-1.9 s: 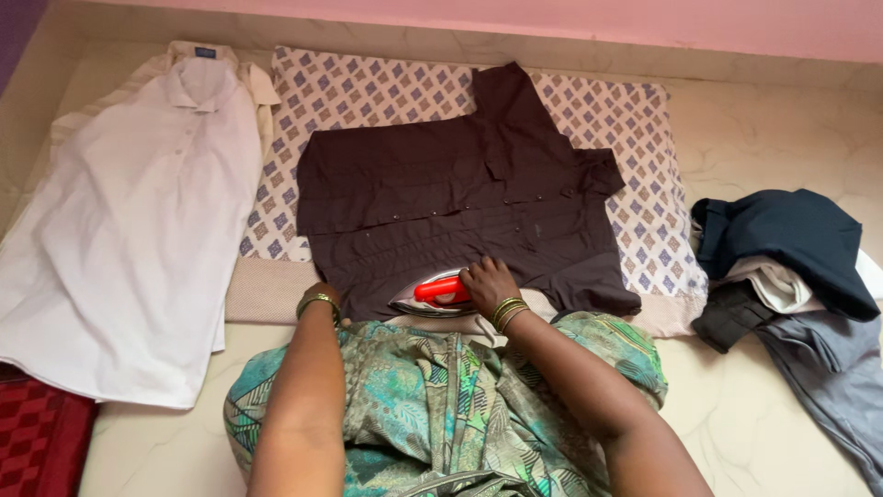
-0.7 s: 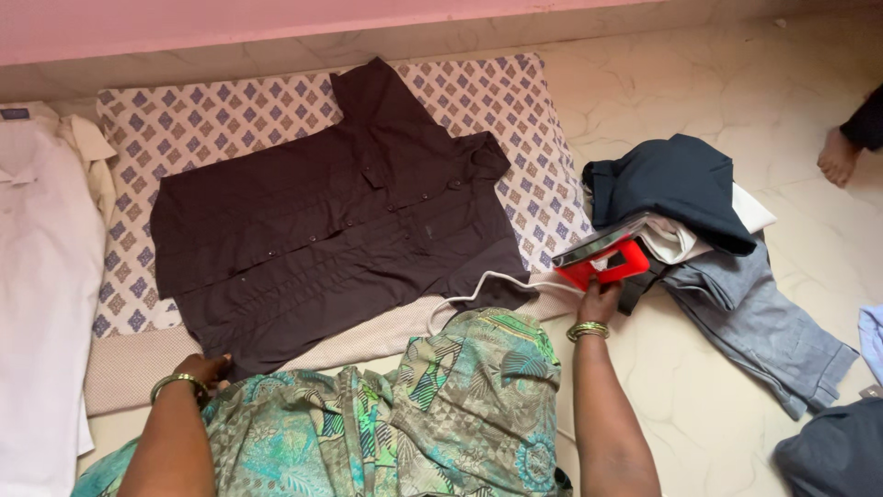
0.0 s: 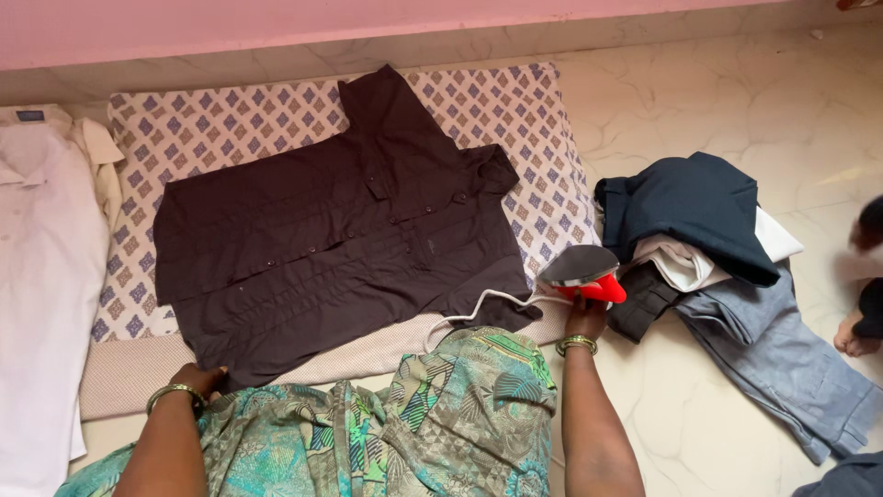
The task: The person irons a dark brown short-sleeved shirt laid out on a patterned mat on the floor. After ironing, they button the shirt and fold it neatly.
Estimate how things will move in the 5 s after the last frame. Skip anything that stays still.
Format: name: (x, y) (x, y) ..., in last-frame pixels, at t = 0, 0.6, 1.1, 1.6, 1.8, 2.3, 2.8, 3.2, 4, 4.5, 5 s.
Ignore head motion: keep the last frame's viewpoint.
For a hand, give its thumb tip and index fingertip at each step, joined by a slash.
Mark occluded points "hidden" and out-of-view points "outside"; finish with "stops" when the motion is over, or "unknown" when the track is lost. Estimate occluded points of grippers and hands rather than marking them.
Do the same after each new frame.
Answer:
dark brown short-sleeved shirt: (345, 237) (349, 236) (347, 233) (347, 235) (348, 240) (351, 233) (341, 237) (346, 235) (340, 240) (330, 242) (338, 263)
left hand: (228, 368)/(207, 382) (241, 366)/(215, 379) (252, 359)/(226, 371) (248, 357)/(226, 372) (244, 357)/(222, 372) (237, 329)/(216, 325) (210, 332)/(201, 329) (211, 342)/(197, 351) (218, 325)/(210, 332) (152, 335)/(159, 331) (186, 342)/(177, 337)
right hand: (580, 288)/(591, 283) (550, 334)/(571, 316) (563, 470)/(576, 438) (567, 405)/(570, 370) (611, 413)/(632, 413) (536, 324)/(556, 303) (459, 287)/(475, 270) (499, 289)/(517, 287) (511, 264)/(520, 267) (545, 275)/(542, 275) (554, 281)/(552, 279)

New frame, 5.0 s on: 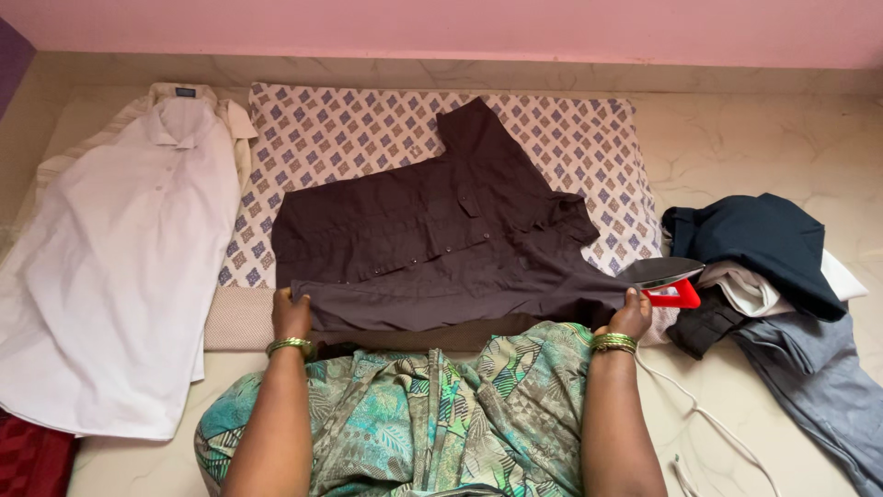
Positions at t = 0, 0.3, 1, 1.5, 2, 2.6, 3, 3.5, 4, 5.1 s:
dark brown short-sleeved shirt: (441, 246) (437, 238) (442, 236) (447, 219) (400, 182) (291, 107) (404, 205) (419, 211) (416, 211) (415, 218)
left hand: (304, 296)/(295, 291) (307, 287)/(277, 281) (310, 281)/(290, 286) (295, 221)/(299, 215) (62, 94)/(81, 79) (23, 151)/(12, 134) (428, 313)/(417, 314) (423, 365)/(416, 352) (439, 362)/(441, 353) (308, 334)/(286, 331)
right hand: (634, 289)/(631, 288) (618, 273)/(617, 271) (609, 274)/(608, 271) (640, 263)/(637, 259) (708, 98)/(699, 80) outside (561, 143)/(569, 137) (476, 292)/(484, 283) (461, 302)/(474, 299) (514, 302)/(529, 294)

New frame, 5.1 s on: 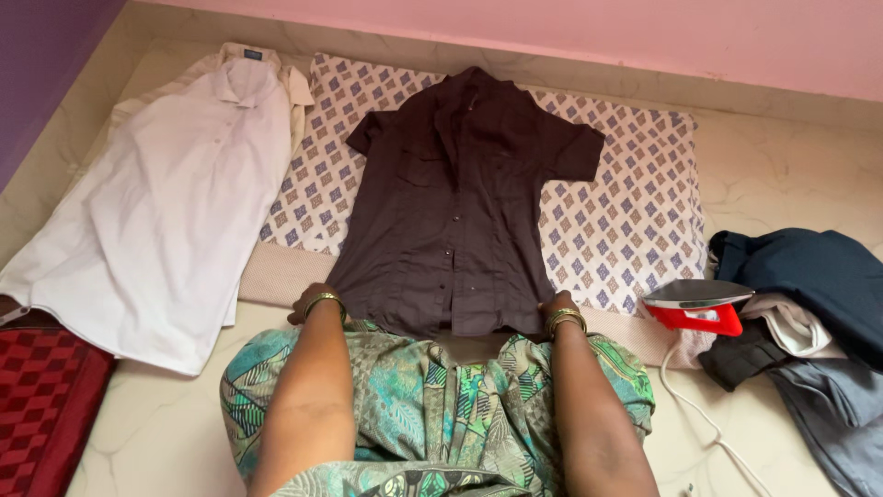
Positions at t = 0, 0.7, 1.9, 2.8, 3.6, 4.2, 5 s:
left hand: (337, 305)/(318, 299) (439, 297)/(437, 286) (458, 282)/(458, 285) (460, 274)/(456, 282) (462, 280)/(450, 291) (436, 248)/(439, 246) (449, 253)/(447, 251)
right hand: (541, 303)/(558, 297) (457, 290)/(461, 285) (468, 284)/(470, 285) (462, 278)/(469, 272) (457, 255)/(475, 252) (456, 248)/(465, 246) (464, 253)/(466, 255)

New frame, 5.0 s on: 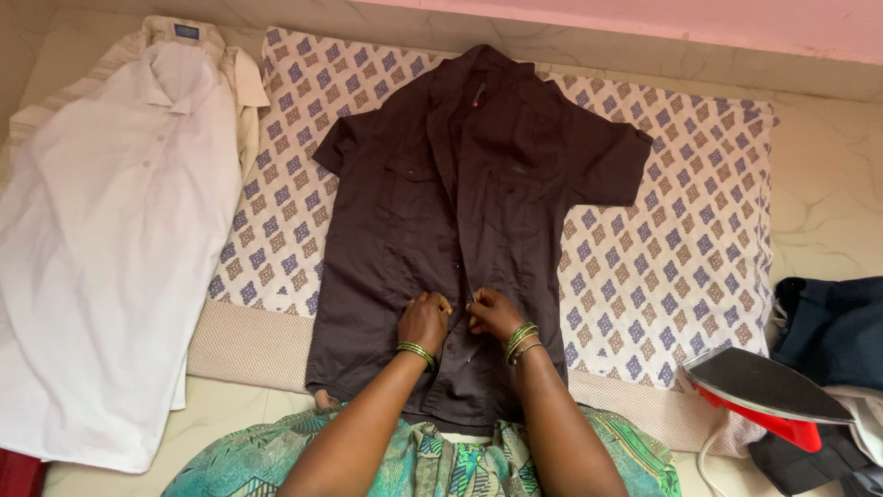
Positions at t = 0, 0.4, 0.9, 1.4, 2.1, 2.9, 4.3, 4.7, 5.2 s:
left hand: (449, 311)/(446, 308) (453, 301)/(454, 304) (452, 300)/(453, 302) (451, 300)/(454, 304) (444, 301)/(450, 305) (474, 332)/(464, 333) (460, 275)/(460, 279) stops
right hand: (468, 306)/(470, 307) (463, 305)/(467, 302) (461, 304)/(462, 300) (460, 304)/(458, 300) (454, 306)/(456, 297) (468, 297)/(481, 288) (472, 282)/(478, 276) (474, 280)/(476, 276) (467, 283)/(473, 276)

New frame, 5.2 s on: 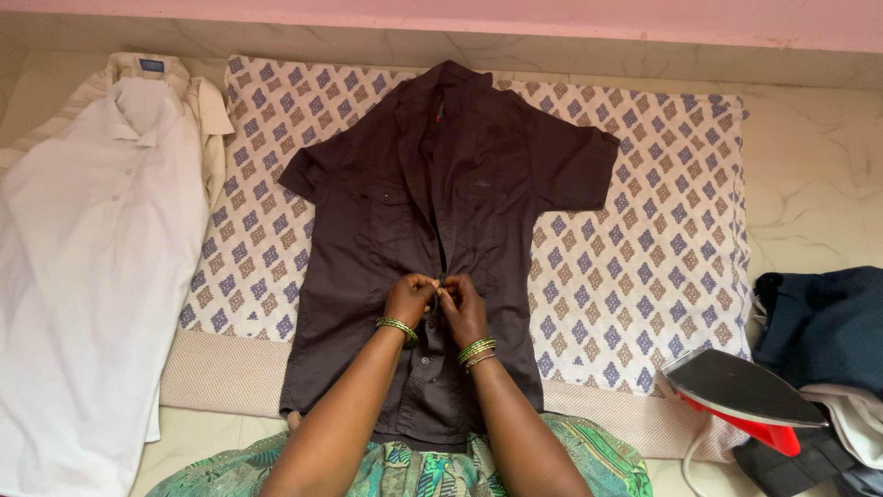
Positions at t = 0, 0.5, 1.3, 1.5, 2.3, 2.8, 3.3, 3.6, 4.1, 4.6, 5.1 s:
left hand: (436, 281)/(437, 285) (434, 282)/(438, 284) (443, 297)/(443, 291) (433, 259)/(432, 255) (433, 262)/(425, 265) (441, 271)/(446, 268) (443, 272)/(438, 273) (448, 277)/(444, 278) (448, 273)/(447, 274) (450, 275)/(447, 279) (443, 276)/(447, 287)
right hand: (440, 291)/(446, 283) (440, 293)/(444, 277) (452, 286)/(449, 291) (456, 286)/(454, 288) (441, 292)/(447, 292) (454, 282)/(456, 274) stops

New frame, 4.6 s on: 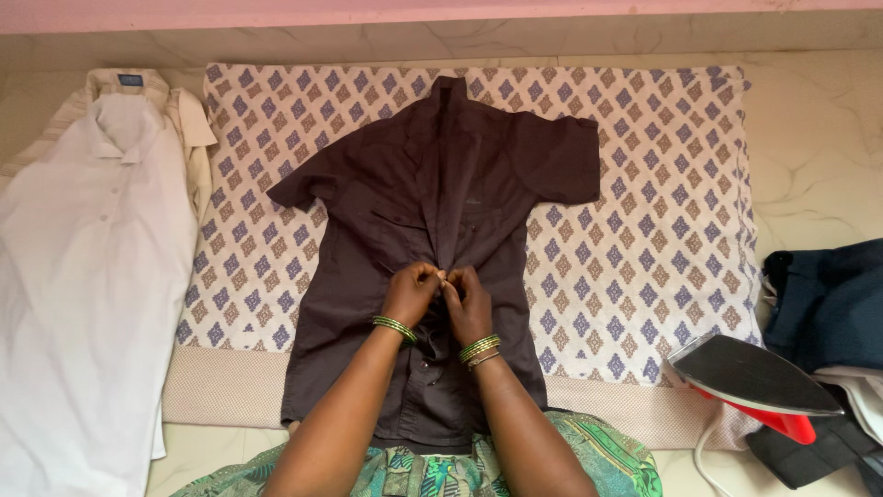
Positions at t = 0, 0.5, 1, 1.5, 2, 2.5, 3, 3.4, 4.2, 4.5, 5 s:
left hand: (442, 273)/(441, 276) (437, 273)/(442, 284) (429, 250)/(430, 261) (448, 231)/(430, 234) (449, 268)/(451, 266) (446, 265)/(447, 268) (448, 263)/(446, 270) stops
right hand: (445, 283)/(450, 279) (450, 278)/(448, 274) (447, 280)/(449, 280) (453, 276)/(460, 268) (460, 273)/(456, 262) (457, 273)/(455, 263) (450, 278)/(455, 264) (463, 273)/(460, 271) (461, 270)/(460, 268) (462, 269)/(458, 266) (455, 272)/(459, 263)

